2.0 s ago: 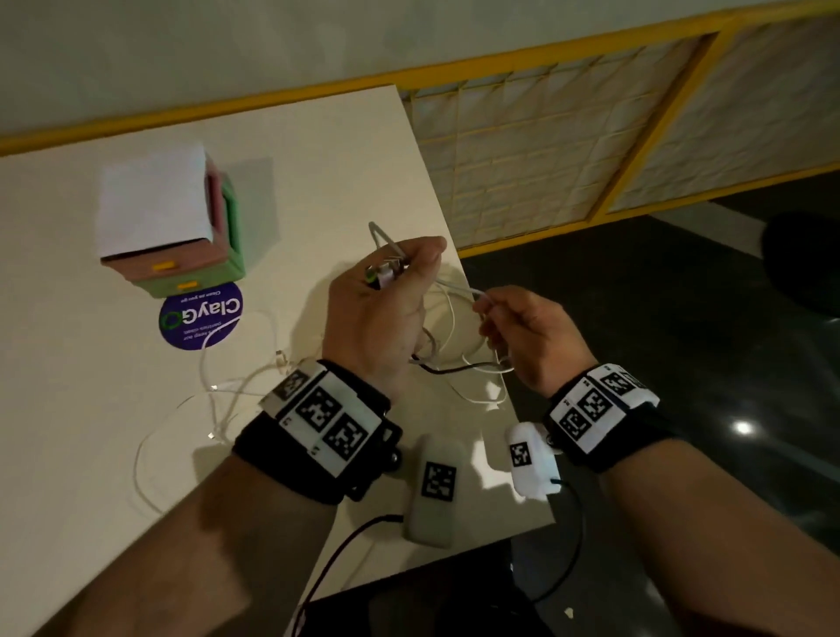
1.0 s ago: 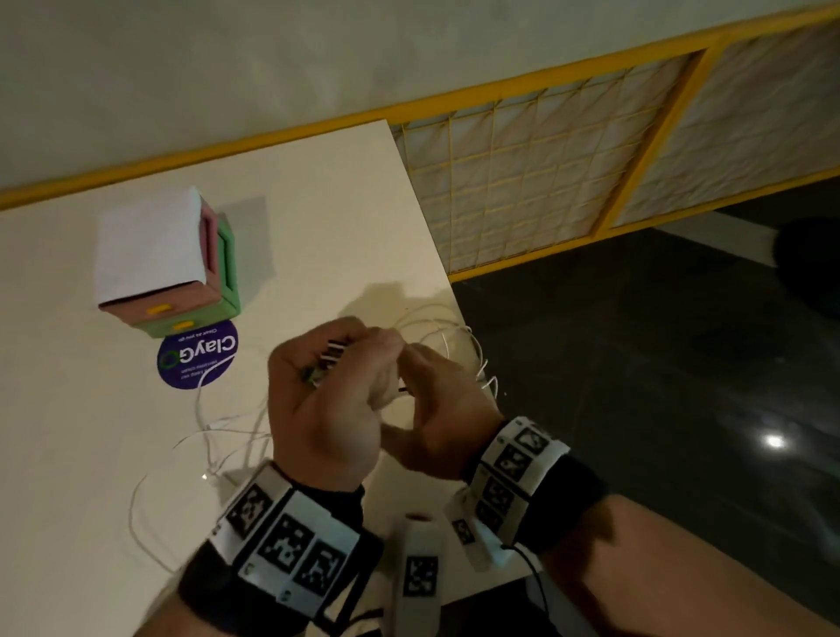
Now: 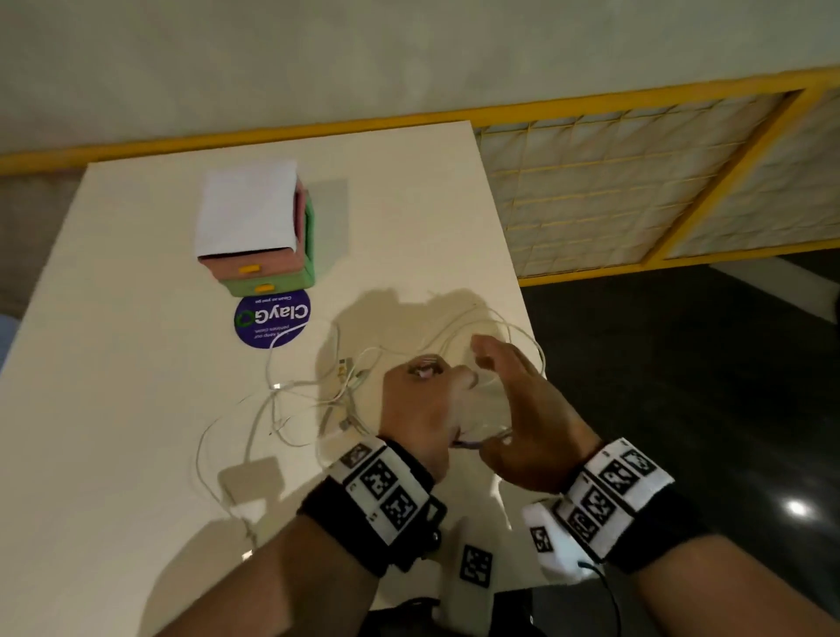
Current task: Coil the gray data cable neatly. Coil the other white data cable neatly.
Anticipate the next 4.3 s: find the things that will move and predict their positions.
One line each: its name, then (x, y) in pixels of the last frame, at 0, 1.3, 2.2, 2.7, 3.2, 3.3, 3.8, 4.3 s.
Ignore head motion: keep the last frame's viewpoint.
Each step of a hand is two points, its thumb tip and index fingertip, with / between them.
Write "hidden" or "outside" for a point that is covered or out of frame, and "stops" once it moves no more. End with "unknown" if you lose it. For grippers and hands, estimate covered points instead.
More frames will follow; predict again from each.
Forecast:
bundle of white, gray and black data cables: (470, 441) (392, 458) (313, 487) (331, 468) (332, 446) (314, 446) (352, 476) (350, 465)
left hand: (474, 379)/(455, 393) (374, 408)/(379, 412) (265, 417)/(227, 441) (298, 405)/(254, 421) (320, 367)/(314, 392) (294, 364)/(289, 401) (360, 392)/(335, 437) (320, 382)/(314, 407)
right hand: (476, 440)/(470, 344) (366, 470)/(338, 385) (351, 428)/(358, 421) (360, 391)/(376, 402) (328, 450)/(332, 457) (319, 456)/(321, 457) (367, 406)/(351, 392) (364, 382)/(359, 383)

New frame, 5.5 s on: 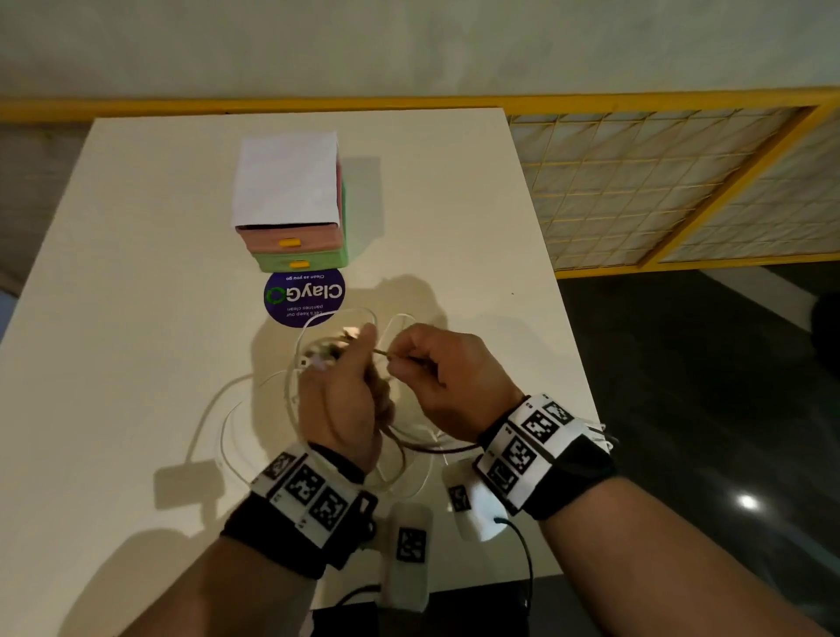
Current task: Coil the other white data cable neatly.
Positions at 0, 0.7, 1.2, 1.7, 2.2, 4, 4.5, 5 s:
bundle of white, gray and black data cables: (420, 444) (411, 420) (403, 398) (407, 392) (508, 383) (611, 390) (553, 307) (580, 315)
left hand: (366, 328)/(361, 373) (380, 308)/(368, 338) (356, 291)/(344, 322) (375, 289)/(361, 313) (498, 242)/(475, 293) (621, 272)/(608, 327) (631, 319)/(651, 349) (635, 335)/(654, 349)
right hand: (396, 360)/(396, 364) (396, 337)/(387, 341) (417, 341)/(407, 351) (416, 325)/(405, 338) (539, 294)/(516, 294) (607, 411)/(616, 395) (546, 358)/(541, 338) (572, 402)/(564, 322)

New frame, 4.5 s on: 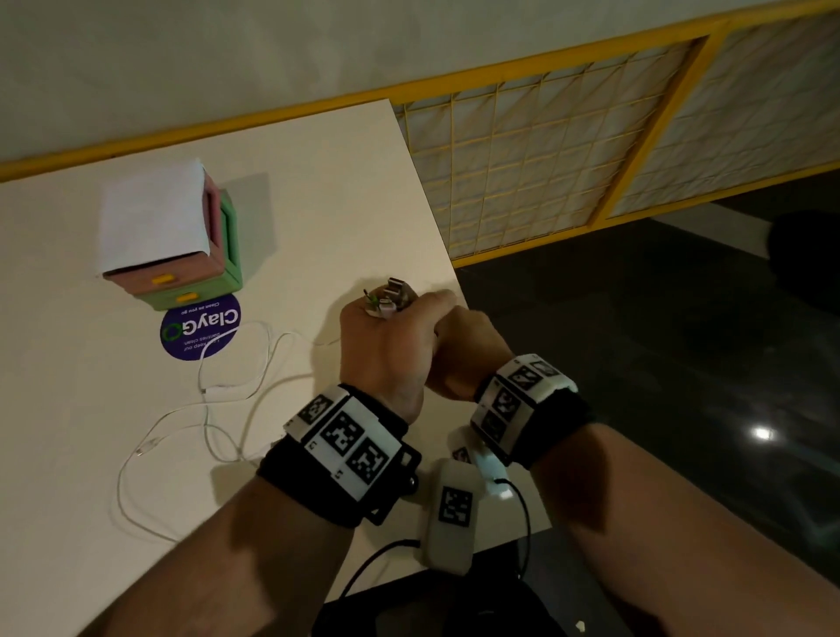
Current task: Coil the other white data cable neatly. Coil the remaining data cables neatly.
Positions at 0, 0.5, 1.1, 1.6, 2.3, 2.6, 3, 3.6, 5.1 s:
bundle of white, gray and black data cables: (390, 299) (400, 304) (297, 448) (263, 514) (230, 454) (233, 420) (214, 416) (228, 416) (257, 387)
left hand: (452, 299)/(445, 329) (455, 314)/(452, 328) (227, 409)/(186, 453) (228, 485)/(190, 524) (203, 411)/(152, 439) (186, 344)/(176, 372) (111, 361)/(149, 376) (122, 353)/(105, 412) (171, 300)/(145, 354)
right hand: (412, 348)/(412, 328) (417, 390)/(403, 312) (325, 414)/(349, 430) (236, 450)/(238, 433) (213, 352)/(209, 344) (216, 357)/(193, 371) (202, 381)/(200, 389) (230, 314)/(212, 320) (281, 330)/(285, 296)

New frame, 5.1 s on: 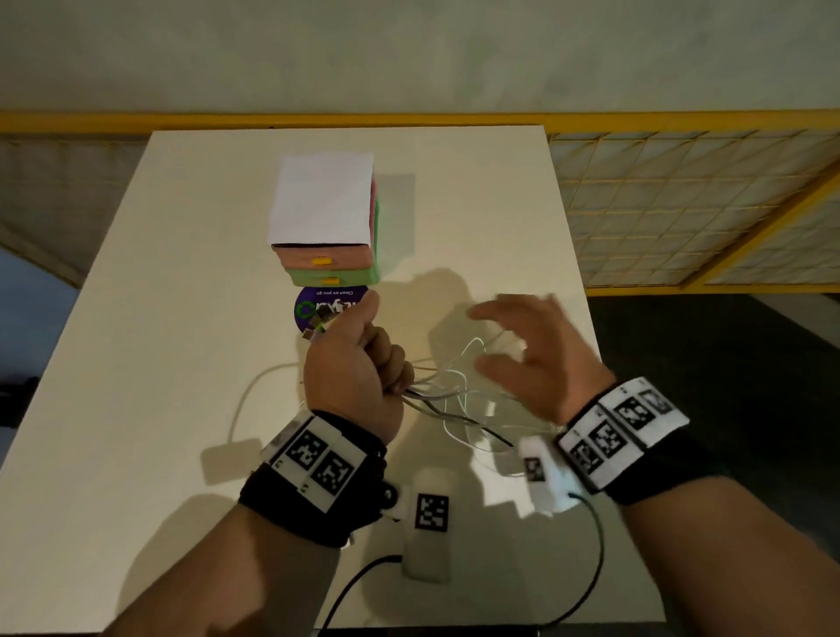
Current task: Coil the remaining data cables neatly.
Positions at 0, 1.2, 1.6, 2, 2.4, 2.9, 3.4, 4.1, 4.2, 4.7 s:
bundle of white, gray and black data cables: (446, 407) (365, 397) (325, 464) (293, 515) (305, 493) (336, 464) (354, 424) (325, 416) (324, 407) (270, 435)
left hand: (377, 299)/(355, 350) (255, 335)/(214, 379) (245, 373)/(202, 414) (252, 433)/(208, 472) (247, 407)/(224, 455) (264, 359)/(290, 382) (243, 344)/(244, 380) (242, 389)/(203, 418) (222, 398)/(176, 423) (212, 402)/(173, 417)
right hand: (475, 355)/(467, 316) (439, 389)/(457, 396) (352, 406)/(373, 444) (308, 493)/(329, 480) (304, 383)/(323, 385) (287, 428)/(292, 417) (387, 356)/(431, 315) (344, 386)/(378, 402) (374, 379)/(396, 388) (286, 361)/(307, 334)

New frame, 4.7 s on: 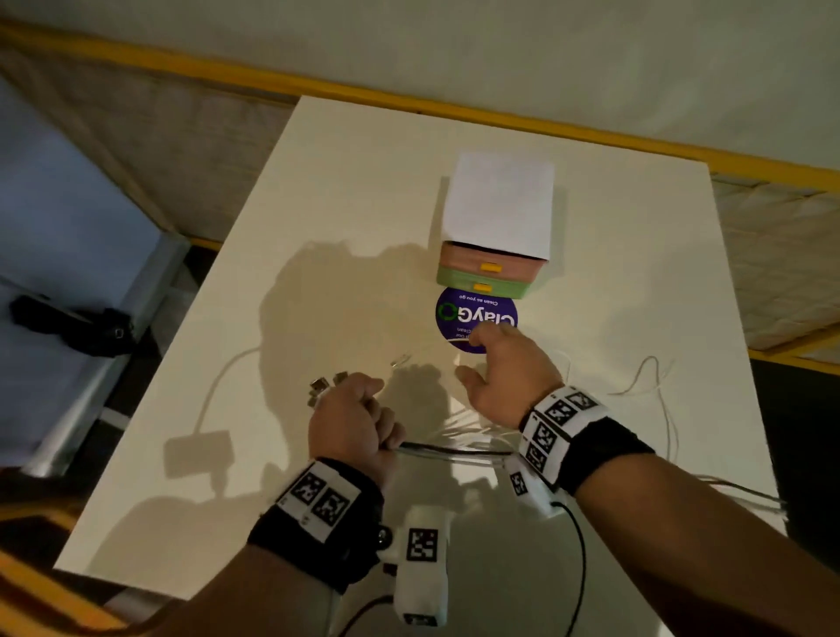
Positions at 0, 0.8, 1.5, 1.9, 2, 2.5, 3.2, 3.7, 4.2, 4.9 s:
bundle of white, gray and black data cables: (446, 449) (471, 420) (516, 385) (547, 395) (549, 398) (523, 418) outside outside outside outside
left hand: (380, 397)/(356, 409) (446, 337)/(416, 359) (499, 289)/(495, 367) (499, 296)/(473, 374) (496, 302)/(472, 375) (516, 313)/(484, 381) outside/(766, 325) outside outside outside
right hand: (450, 368)/(467, 342) (488, 398)/(488, 410) (490, 393)/(501, 390) (556, 363)/(564, 381) (568, 379)/(567, 385) (498, 410)/(518, 425) (832, 283)/outside outside (839, 396)/outside (812, 429)/(817, 472)

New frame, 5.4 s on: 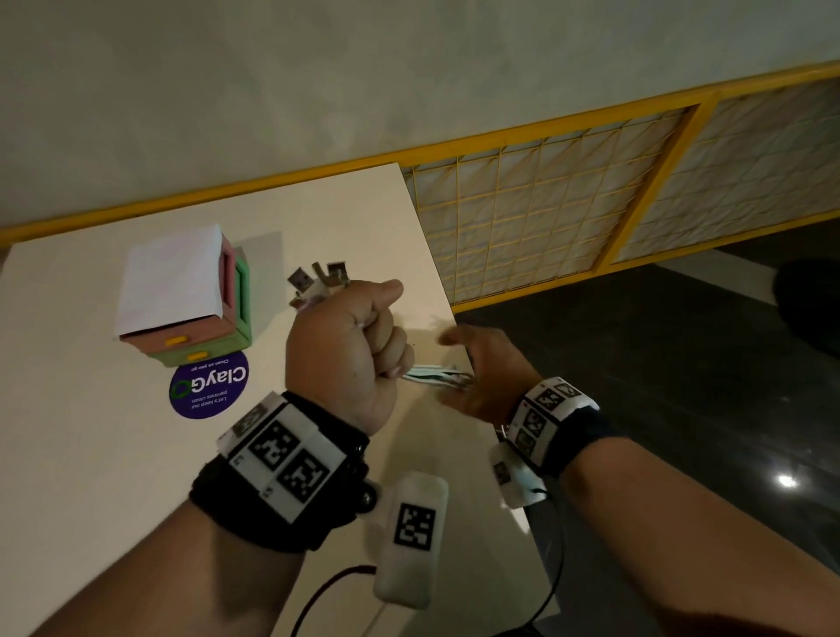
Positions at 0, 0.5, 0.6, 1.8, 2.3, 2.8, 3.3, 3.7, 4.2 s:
bundle of white, gray and black data cables: (436, 376) (444, 360) (451, 366) (243, 384) (285, 382) (234, 371) (258, 428) (234, 424) (186, 463)
left hand: (394, 293)/(351, 337) (427, 309)/(371, 346) (431, 310)/(371, 347) (214, 329)/(200, 343) (259, 343)/(298, 386) (188, 311)/(259, 420) (244, 316)/(263, 328) (228, 326)/(243, 357) (165, 360)/(240, 457)
right hand: (438, 394)/(438, 352) (449, 364)/(451, 376) (460, 370)/(463, 384) (273, 383)/(310, 403) (279, 397)/(265, 415) (233, 340)/(249, 341) (260, 391)/(253, 389) (238, 416)/(241, 429) (199, 420)/(206, 457)

